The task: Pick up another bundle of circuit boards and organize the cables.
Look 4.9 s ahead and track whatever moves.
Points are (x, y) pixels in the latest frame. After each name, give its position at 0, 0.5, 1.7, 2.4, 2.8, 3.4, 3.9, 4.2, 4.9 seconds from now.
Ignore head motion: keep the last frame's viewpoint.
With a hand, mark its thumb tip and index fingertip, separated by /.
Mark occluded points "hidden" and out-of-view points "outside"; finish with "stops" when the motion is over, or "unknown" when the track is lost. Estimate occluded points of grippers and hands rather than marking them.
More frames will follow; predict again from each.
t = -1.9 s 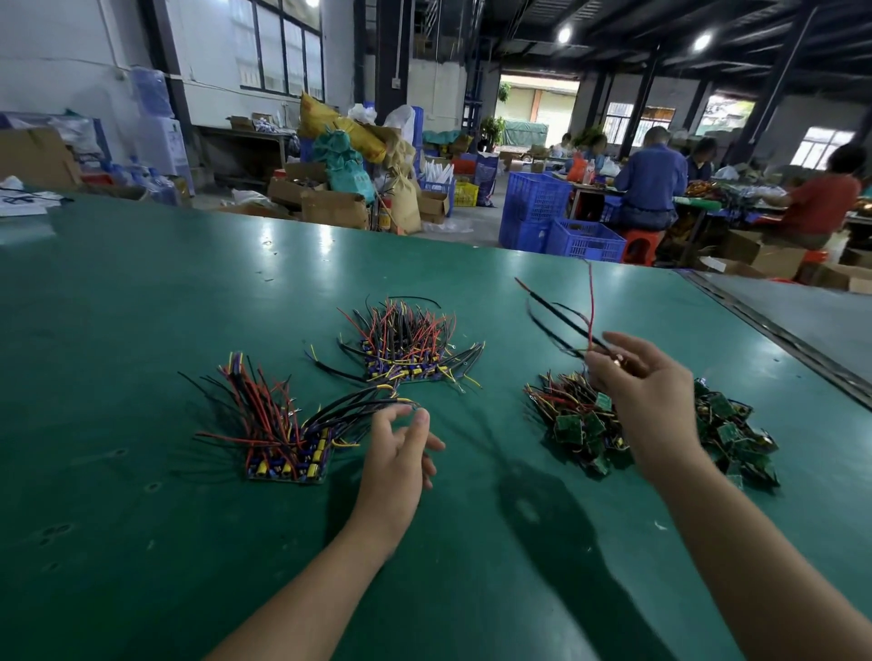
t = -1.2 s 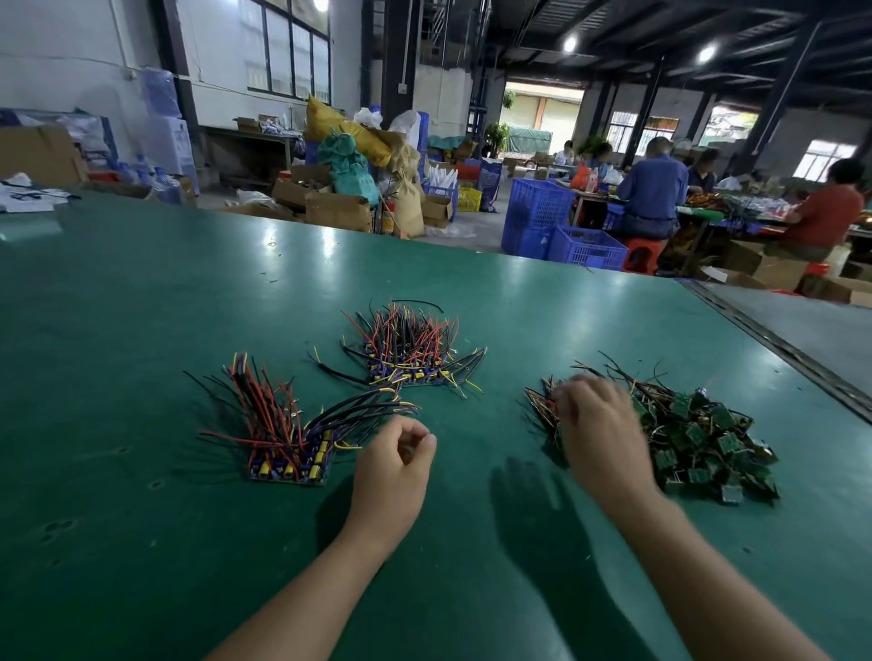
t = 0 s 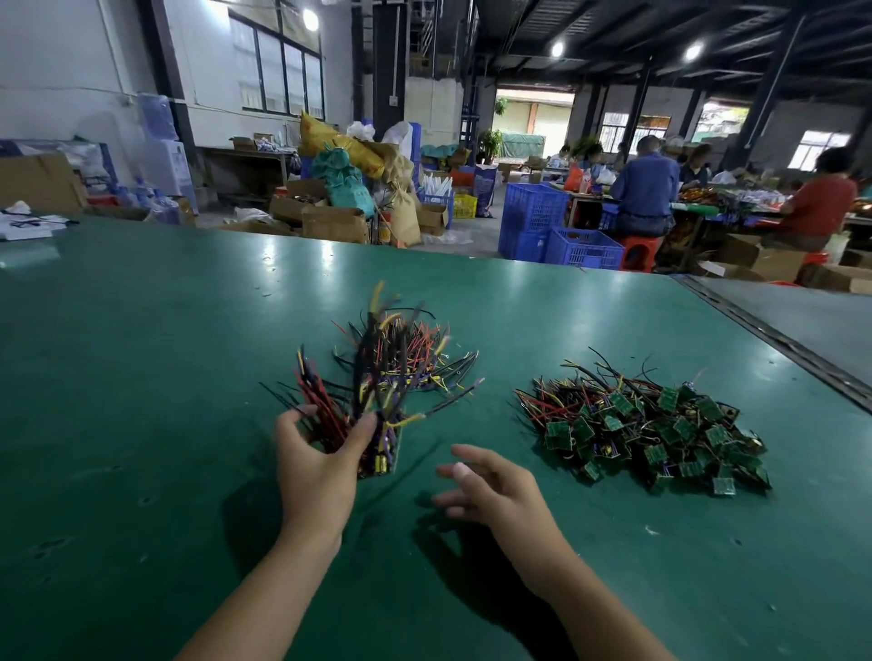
circuit board panel with red and black wires: (365, 436) (439, 478) (459, 485) (453, 478) (458, 480) (453, 482) (451, 485) (448, 481) (483, 473)
left hand: (370, 417)/(322, 410) (431, 459)/(393, 403) (446, 491)/(448, 476) (440, 497)/(450, 482) (447, 484)/(449, 457) (449, 471)/(448, 448) (449, 478)/(449, 455) (456, 483)/(447, 456) (355, 412)/(366, 404)
right hand: (454, 469)/(449, 454) (441, 489)/(433, 472) (465, 481)/(453, 466) (452, 477)/(456, 467) (469, 451)/(470, 461) (459, 463)/(447, 464) (460, 458)/(437, 465) (469, 445)/(434, 456) (467, 459)/(456, 455)

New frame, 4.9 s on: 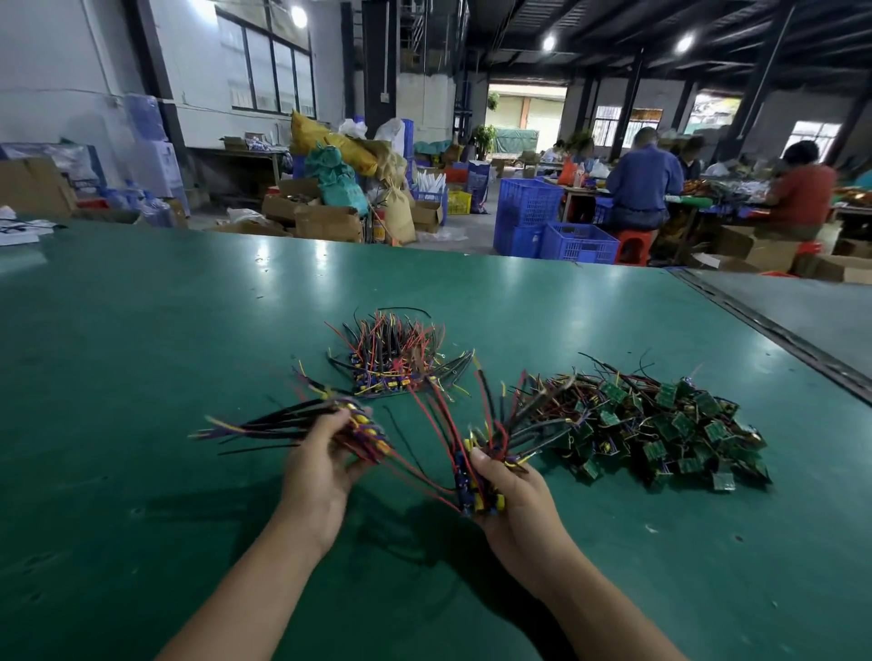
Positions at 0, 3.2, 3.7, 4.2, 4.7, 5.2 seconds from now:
circuit board panel with red and black wires: (480, 477) (452, 554) stops
narrow circuit board strip with wires: (357, 431) (449, 492) (470, 501) (450, 486) (432, 445) (443, 469)
right hand: (463, 462)/(453, 457) (434, 494)/(435, 460) (476, 450)/(459, 465) (460, 459)/(472, 429) (493, 506)/(459, 434) (477, 451)/(469, 486)

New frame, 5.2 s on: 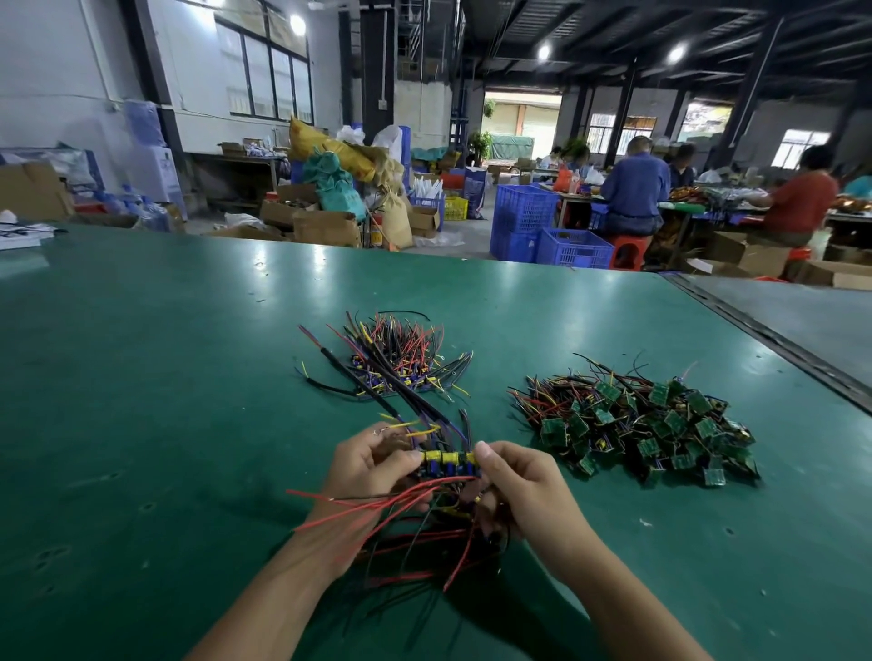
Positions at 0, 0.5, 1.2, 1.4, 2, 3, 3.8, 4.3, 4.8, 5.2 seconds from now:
narrow circuit board strip with wires: (446, 463) (436, 473) (433, 475) (417, 471) (416, 472) (428, 467) (440, 484) (442, 481) (441, 488) (441, 494)
small wired circuit board: hidden hidden hidden (497, 449) (546, 424) hidden hidden hidden hidden hidden
left hand: (418, 457)/(422, 449) (445, 471)/(425, 450) (443, 471)/(436, 433) (435, 460)/(424, 432) (433, 463)/(423, 441) (439, 471)/(433, 452) (453, 498)/(464, 482) (460, 490)/(467, 475) (463, 494)/(470, 491) (458, 495)/(471, 492)
right hand: (478, 446)/(471, 480) (454, 476)/(451, 464) (460, 470)/(442, 459) (491, 436)/(483, 446) (546, 417)/(536, 406) (482, 429)/(481, 444) (458, 492)/(458, 509) (462, 477)/(453, 485) (457, 502)/(457, 489) (469, 497)/(457, 487)

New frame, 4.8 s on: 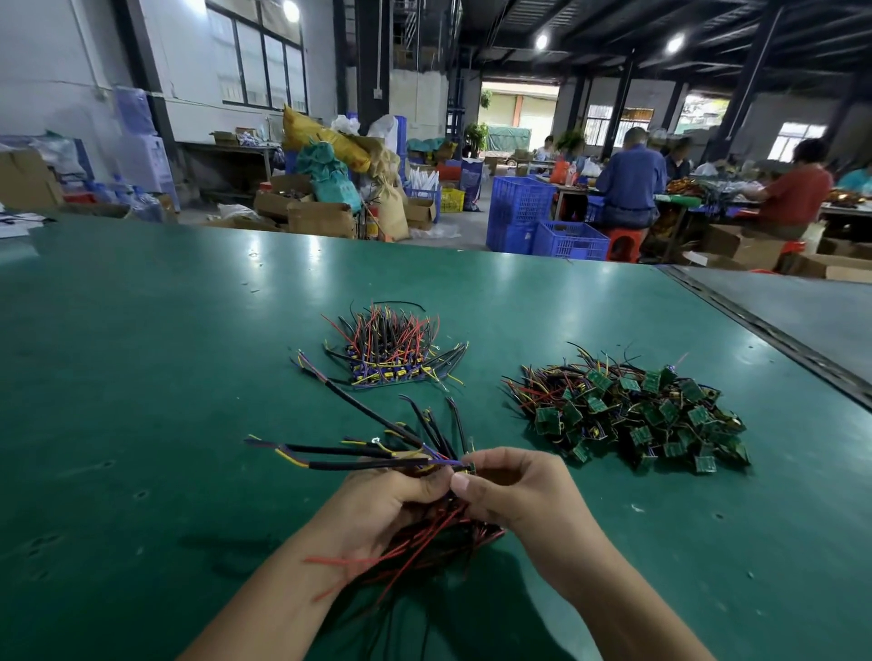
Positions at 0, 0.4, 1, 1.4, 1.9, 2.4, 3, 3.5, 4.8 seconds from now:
small wired circuit board: hidden (465, 486) (537, 439) (484, 479) (486, 478) (532, 420) (616, 378) hidden hidden
left hand: (458, 480)/(465, 478) (453, 481)/(466, 478) (448, 463)/(446, 463) (450, 466)/(441, 465) (438, 459)/(436, 462) (440, 463)/(440, 463) (431, 459)/(447, 456) (452, 477)/(451, 465) (460, 497)/(454, 481)
right hand: (452, 488)/(452, 475) (464, 483)/(452, 474) (528, 433)/(524, 422) (503, 458)/(504, 445) (473, 489)/(471, 461) (531, 431)/(521, 423) (607, 375)/(622, 372) (446, 460)/(449, 469) (464, 491)/(451, 490)

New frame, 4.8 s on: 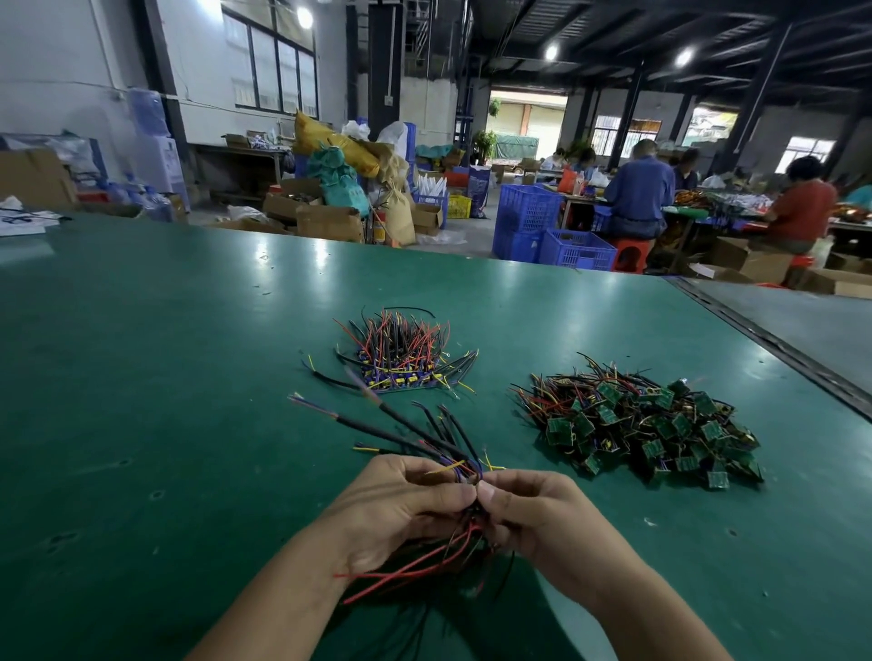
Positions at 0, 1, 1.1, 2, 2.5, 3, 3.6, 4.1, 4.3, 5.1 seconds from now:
circuit board panel with red and black wires: (463, 538) (463, 538) (463, 538) (463, 538) (463, 538) (463, 538) (463, 538) (463, 538) (463, 538) (487, 500)
narrow circuit board strip with wires: (461, 488) (434, 471) (430, 462) (443, 467) (447, 478) (452, 472) (468, 480) (463, 487) (465, 482) (643, 387)
small wired circuit board: hidden (516, 485) (537, 477) (517, 482) (494, 489) (503, 486) (486, 488) (473, 501) (476, 491) (650, 389)
left hand: (476, 506)/(468, 489) (446, 452)/(443, 453) (431, 442)/(434, 444) (449, 429)/(457, 470) (475, 448)/(461, 468) (443, 436)/(461, 462) (490, 464)/(488, 438) (451, 432)/(447, 439) (436, 422)/(435, 423) (496, 532)/(478, 470)
right hand: (479, 500)/(466, 498) (504, 470)/(488, 449) (524, 463)/(509, 434) (517, 521)/(506, 428) (466, 499)/(453, 458) (501, 459)/(478, 454) (468, 480)/(441, 489) (455, 495)/(439, 482) (488, 473)/(457, 459) (630, 380)/(646, 376)

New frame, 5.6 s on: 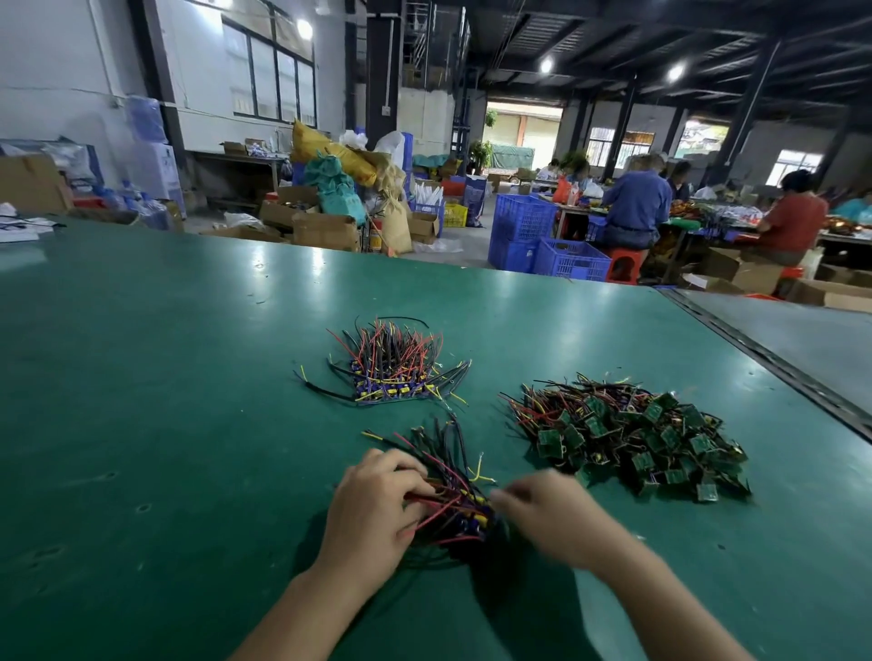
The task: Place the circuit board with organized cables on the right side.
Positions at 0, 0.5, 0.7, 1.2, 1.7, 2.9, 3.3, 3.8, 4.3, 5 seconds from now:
circuit board panel with red and black wires: (455, 502) (470, 473) (492, 452) (508, 434) (446, 477) (459, 514) (463, 518) (467, 515) (473, 514) (473, 510)
left hand: (429, 511)/(437, 499) (393, 472)/(386, 435) (375, 463)/(354, 461) (406, 496)/(399, 479) (445, 460)/(451, 465) (466, 473)/(475, 483) (463, 480)/(474, 481) (469, 477)/(469, 491) (466, 485)/(458, 488) (476, 473)/(486, 481)
right hand: (487, 489)/(511, 524) (492, 474)/(486, 470) (504, 465)/(497, 453) (510, 467)/(512, 456) (453, 502)/(467, 489) (465, 462)/(462, 501) (475, 465)/(452, 495) (478, 451)/(480, 499) (480, 448)/(471, 489) (498, 437)/(458, 465)

